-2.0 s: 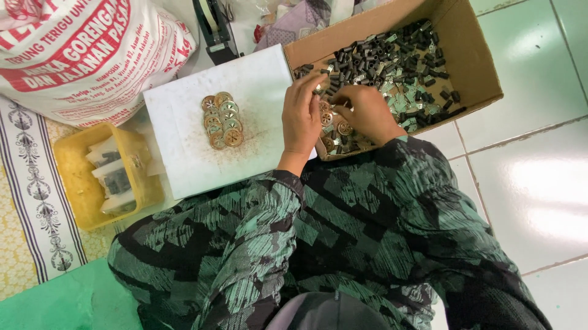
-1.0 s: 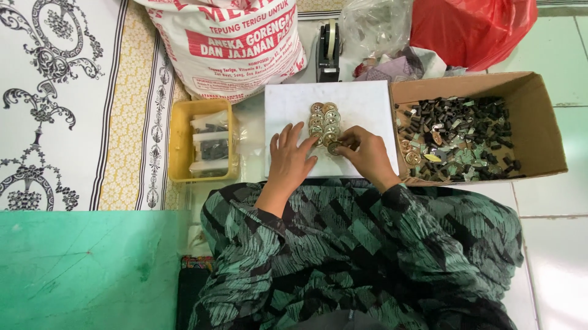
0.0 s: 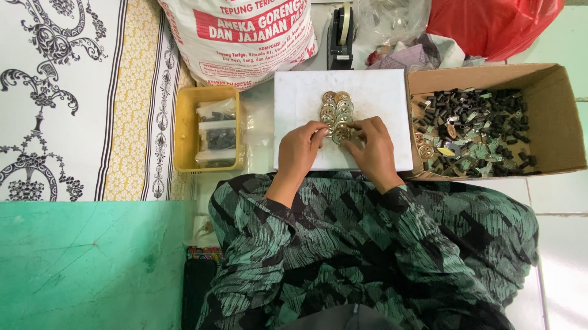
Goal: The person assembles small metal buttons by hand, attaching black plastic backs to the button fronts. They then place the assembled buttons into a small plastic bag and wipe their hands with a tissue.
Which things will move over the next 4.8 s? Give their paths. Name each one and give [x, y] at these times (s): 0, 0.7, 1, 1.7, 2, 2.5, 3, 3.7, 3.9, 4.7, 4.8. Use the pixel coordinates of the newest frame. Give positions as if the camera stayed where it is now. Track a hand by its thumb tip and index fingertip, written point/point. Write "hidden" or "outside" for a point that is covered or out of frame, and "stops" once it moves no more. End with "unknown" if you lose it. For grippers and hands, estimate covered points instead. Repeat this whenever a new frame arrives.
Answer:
small clear plastic bag: hidden hidden hidden [254, 128] [264, 136] [414, 240] [383, 247] [375, 255] [364, 250] [354, 212] [348, 194]
left hand: [324, 130]/[328, 129] [173, 128]/[153, 126] [175, 129]/[160, 127] [221, 106]/[233, 111] [288, 138]/[248, 89] [402, 240]/[392, 199] [381, 207]/[383, 204] [375, 202]/[379, 193] [364, 182]/[369, 184] [345, 161]/[347, 163] [339, 152]/[343, 153]
right hand: [347, 143]/[349, 127] [289, 131]/[278, 117] [259, 157]/[257, 153] [254, 104]/[253, 101] [276, 130]/[271, 129] [429, 177]/[427, 169] [400, 209]/[401, 184] [369, 203]/[374, 192] [372, 197]/[370, 183] [349, 142]/[348, 128] [355, 140]/[347, 120]

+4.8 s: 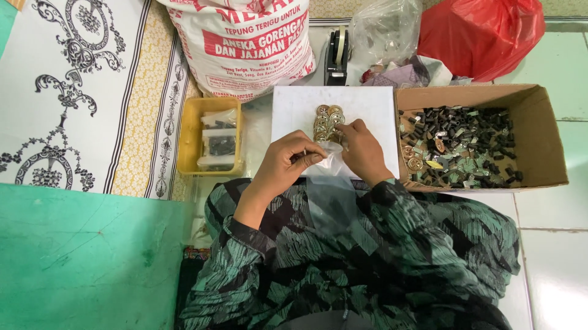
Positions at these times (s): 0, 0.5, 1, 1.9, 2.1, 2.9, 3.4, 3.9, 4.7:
small clear plastic bag: [331, 191] [322, 157] [316, 167] [309, 153] [312, 151] [307, 157] [298, 159] [297, 149] [299, 147]
round gold metal button: [336, 136] [351, 115] hidden hidden hidden hidden hidden hidden hidden
round gold metal button: hidden hidden hidden [341, 129] [349, 107] [320, 125] [313, 141] hidden hidden
round gold metal button: hidden hidden hidden hidden hidden hidden hidden [329, 124] [313, 116]
left hand: [323, 152]/[327, 153] [320, 143]/[325, 147] [323, 138]/[328, 140] [308, 126]/[314, 130] [312, 124]/[318, 125] [311, 128]/[312, 123] [309, 125]/[307, 125] [297, 119]/[294, 121] [313, 118]/[309, 117]
right hand: [346, 147]/[339, 128] [349, 115]/[356, 102] [332, 142]/[321, 139] [340, 136]/[344, 124] [351, 107]/[357, 97] [328, 120]/[329, 111] [318, 137]/[312, 135] [323, 132]/[322, 120] [310, 115]/[307, 106]

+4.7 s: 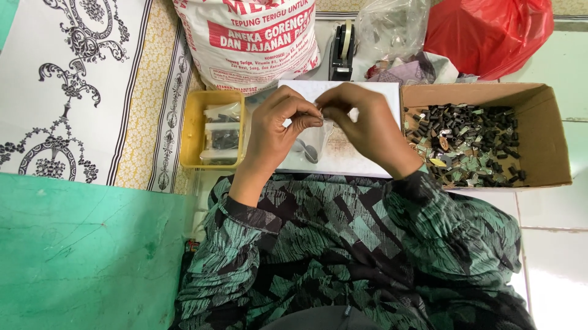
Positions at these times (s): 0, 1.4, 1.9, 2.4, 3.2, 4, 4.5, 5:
small clear plastic bag: [310, 144] [350, 129] [361, 149] [370, 146] [360, 140] [354, 155] [339, 137] [335, 136]
left hand: [324, 114]/[321, 113] [364, 111]/[366, 111] [371, 118]/[370, 116] [357, 123]/[363, 126] [363, 118]/[369, 119] [361, 127]/[358, 124] [355, 112]/[351, 112] [339, 111]/[338, 110]
right hand: [321, 111]/[318, 102] [405, 85]/[409, 72] [379, 130]/[380, 129] [359, 112]/[359, 99] [404, 84]/[413, 76] [367, 129]/[372, 127] [326, 173]/[328, 165] [348, 165]/[350, 143]

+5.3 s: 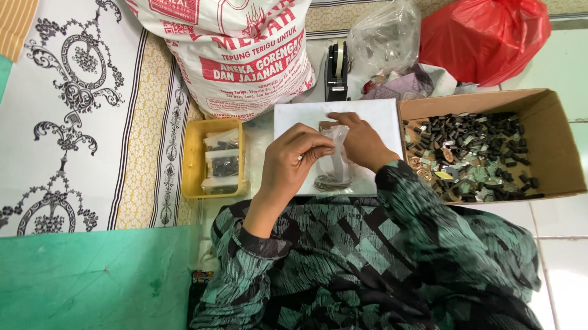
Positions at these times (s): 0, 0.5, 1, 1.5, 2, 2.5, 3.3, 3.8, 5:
small clear plastic bag: [334, 160] [343, 161] [347, 178] [341, 188] [338, 188] [340, 190] [336, 186] [341, 173] [353, 184]
round gold metal button: hidden hidden [374, 132] [356, 157] [358, 148] [358, 158] hidden hidden hidden
left hand: [332, 142]/[337, 141] [353, 144]/[360, 145] [359, 156]/[366, 158] [354, 162]/[358, 165] [350, 161]/[354, 163] [350, 162]/[353, 163] [345, 158]/[349, 160] [342, 155]/[344, 154] [351, 163]/[353, 165]
right hand: [344, 147]/[329, 128] [359, 135]/[353, 128] [377, 136]/[377, 108] [362, 154]/[351, 148] [367, 141]/[362, 136] [365, 150]/[356, 148] [355, 166]/[351, 158] [333, 139]/[324, 126] [348, 158]/[344, 146]

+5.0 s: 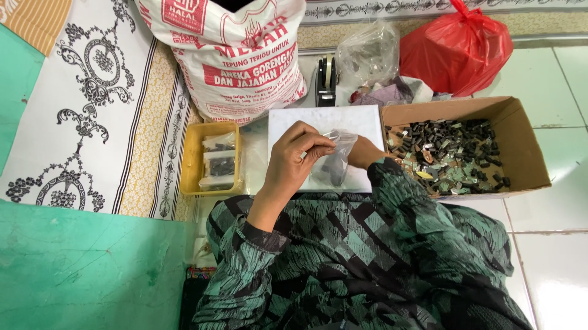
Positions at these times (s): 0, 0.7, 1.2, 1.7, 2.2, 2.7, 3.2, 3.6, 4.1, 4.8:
small clear plastic bag: [334, 160] [334, 159] [330, 168] [340, 165] [338, 156] [361, 146] [334, 144] [330, 137] [328, 142] [334, 148]
round gold metal button: hidden [364, 110] [339, 148] hidden hidden hidden hidden hidden hidden hidden
left hand: [332, 142]/[334, 143] [335, 139]/[337, 140] [335, 143]/[334, 144] [338, 144]/[333, 143] [347, 140]/[345, 138] [352, 197]/[352, 176] [339, 187]/[335, 166] [332, 157]/[323, 150] [324, 171]/[326, 165] [348, 210]/[346, 177]
right hand: [335, 154]/[332, 145] [360, 111]/[374, 96] [345, 144]/[343, 148] [359, 147]/[374, 130] [337, 161]/[339, 156] [366, 121]/[356, 121] [342, 164]/[347, 141] [343, 174]/[347, 150] [339, 191]/[334, 171] [342, 115]/[345, 96]

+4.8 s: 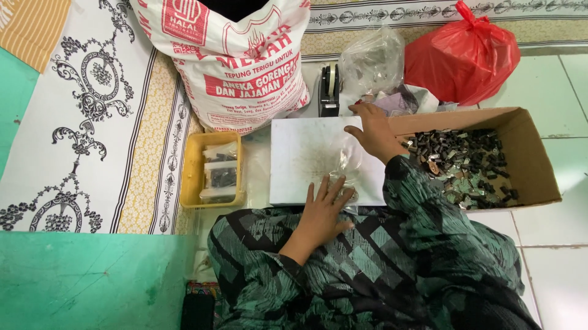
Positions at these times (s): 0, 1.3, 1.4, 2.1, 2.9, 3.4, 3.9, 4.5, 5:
small clear plastic bag: [347, 167] [347, 167] [347, 167] [347, 167] [342, 163] [339, 177] stops
left hand: [353, 226]/[352, 192] [356, 232]/[359, 190] [358, 230]/[359, 190] [327, 136]/[319, 135] [334, 146]/[329, 128] [317, 154]/[325, 155] [328, 173]/[334, 169] [329, 174]/[336, 168] [325, 163]/[325, 157]
right hand: [347, 128]/[350, 108] [330, 141]/[327, 116] [327, 173]/[312, 152] [326, 179]/[335, 151] [347, 141]/[354, 128] [356, 158]/[349, 155] [360, 158]/[351, 156] [350, 160]/[352, 145] [351, 163]/[350, 154]

